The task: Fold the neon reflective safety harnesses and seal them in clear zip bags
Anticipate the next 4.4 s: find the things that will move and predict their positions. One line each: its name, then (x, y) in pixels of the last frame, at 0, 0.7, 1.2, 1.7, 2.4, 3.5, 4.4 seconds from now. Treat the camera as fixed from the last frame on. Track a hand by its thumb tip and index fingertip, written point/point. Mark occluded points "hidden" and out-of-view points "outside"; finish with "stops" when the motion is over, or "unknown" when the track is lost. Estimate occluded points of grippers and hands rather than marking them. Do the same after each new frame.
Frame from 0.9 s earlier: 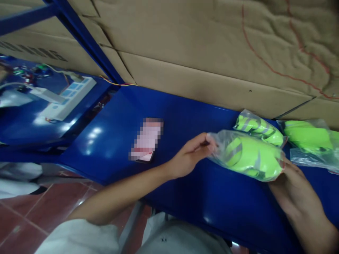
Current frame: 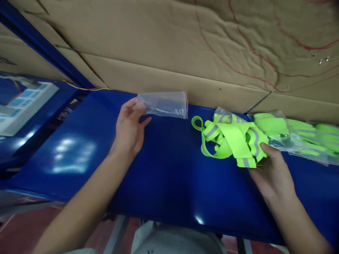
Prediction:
neon reflective safety harness: (232, 138) (213, 169) (197, 154) (198, 173) (207, 174) (204, 181) (215, 181)
clear zip bag: (163, 104) (163, 114) stops
left hand: (145, 105)/(139, 101) (201, 169)/(201, 144) (193, 164)/(203, 148) (195, 148)/(204, 156) (207, 182)/(203, 168) (208, 182)/(204, 165) (209, 186)/(207, 173)
right hand: (258, 142)/(255, 134) (231, 169)/(229, 162) (225, 179)/(212, 177) (217, 179)/(215, 160) (218, 162)/(225, 150) (212, 176)/(217, 151) (245, 164)/(242, 157)

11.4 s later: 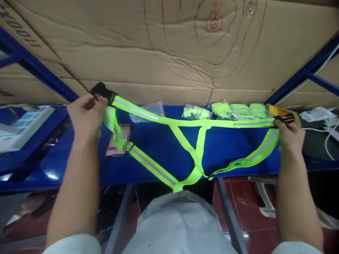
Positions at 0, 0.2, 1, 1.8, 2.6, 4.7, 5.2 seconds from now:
neon reflective safety harness: (193, 145) (192, 146) (185, 154) (186, 156) (180, 152) (201, 153) (184, 146)
left hand: (106, 101)/(104, 97) (117, 102)/(115, 98) (183, 124)/(190, 115) (187, 131)/(190, 124) (160, 128)/(157, 126) unknown
right hand: (274, 121)/(277, 118) (269, 120)/(272, 114) (203, 119)/(196, 100) (193, 131)/(189, 113) (212, 130)/(217, 130) (314, 132)/(320, 117) (245, 118)/(247, 113)

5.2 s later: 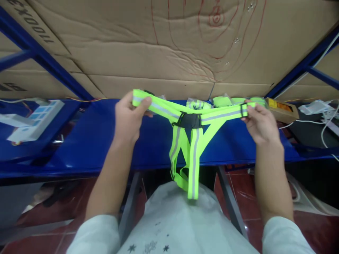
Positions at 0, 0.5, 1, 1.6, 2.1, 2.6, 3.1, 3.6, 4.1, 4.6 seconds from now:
neon reflective safety harness: (189, 133) (189, 131) (194, 139) (190, 136) (188, 142) (182, 144) (181, 146) (185, 149) stops
left hand: (154, 99)/(149, 97) (166, 99)/(165, 99) (192, 122)/(196, 113) (165, 107)/(163, 113) (170, 120)/(160, 112) (168, 119)/(163, 116) (170, 120)/(170, 108) (183, 127)/(188, 118) (188, 127)/(190, 124) (190, 131)/(185, 128)
right hand: (244, 107)/(246, 103) (222, 104)/(223, 103) (210, 100)/(213, 97) (225, 114)/(225, 114) (215, 114)/(221, 112) (182, 126)/(180, 118) (184, 133)/(180, 125) (192, 134)/(190, 131) (193, 130)/(192, 130) (192, 129)/(197, 125)

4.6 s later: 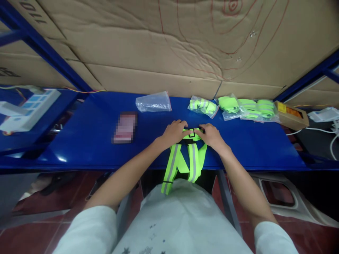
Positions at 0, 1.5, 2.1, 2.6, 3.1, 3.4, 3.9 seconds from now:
neon reflective safety harness: (186, 152) (183, 131) (177, 130) stops
left hand: (192, 131)/(187, 128) (190, 160)/(197, 147) (170, 153)/(174, 152) (194, 131)/(190, 128) (187, 122)/(187, 125) (181, 144)/(179, 133) (184, 142)/(184, 135)
right hand: (194, 129)/(199, 126) (187, 112)/(188, 114) (187, 109)/(189, 110) (190, 106)/(192, 108) stops

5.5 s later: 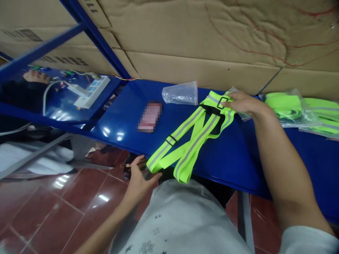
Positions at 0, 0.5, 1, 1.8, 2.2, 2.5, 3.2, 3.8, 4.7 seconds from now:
neon reflective safety harness: (195, 133) (193, 133) (194, 133) (200, 131) (201, 136) (200, 142) (206, 139) (206, 137) (201, 141)
left hand: (160, 169)/(145, 154) (134, 170)/(133, 164) (142, 171)/(147, 165) (209, 146)/(215, 131) (218, 146)/(220, 130) (217, 149)/(218, 136) (215, 151)/(214, 128) (215, 149)/(214, 126) (214, 156)/(215, 136)
right hand: (223, 104)/(224, 105) (220, 104)/(222, 103) (222, 103)/(223, 103) (229, 102)/(228, 102) (225, 114)/(221, 107) (220, 129)/(211, 123) (211, 122)/(215, 107) (211, 121)/(213, 110) (212, 122)/(201, 114)

